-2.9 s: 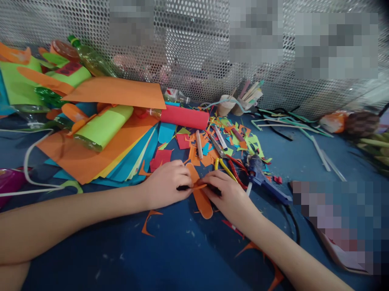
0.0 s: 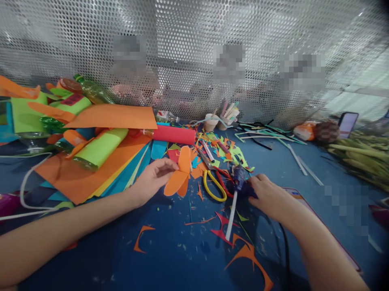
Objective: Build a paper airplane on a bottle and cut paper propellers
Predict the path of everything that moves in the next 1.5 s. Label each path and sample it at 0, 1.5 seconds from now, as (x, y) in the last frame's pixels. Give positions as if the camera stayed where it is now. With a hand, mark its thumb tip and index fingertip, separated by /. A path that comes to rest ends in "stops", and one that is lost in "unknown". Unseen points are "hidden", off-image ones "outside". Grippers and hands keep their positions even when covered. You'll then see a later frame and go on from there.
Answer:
blue hot glue gun: (241, 181) (223, 193)
right hand: (252, 195)/(249, 189) (210, 193)/(211, 211)

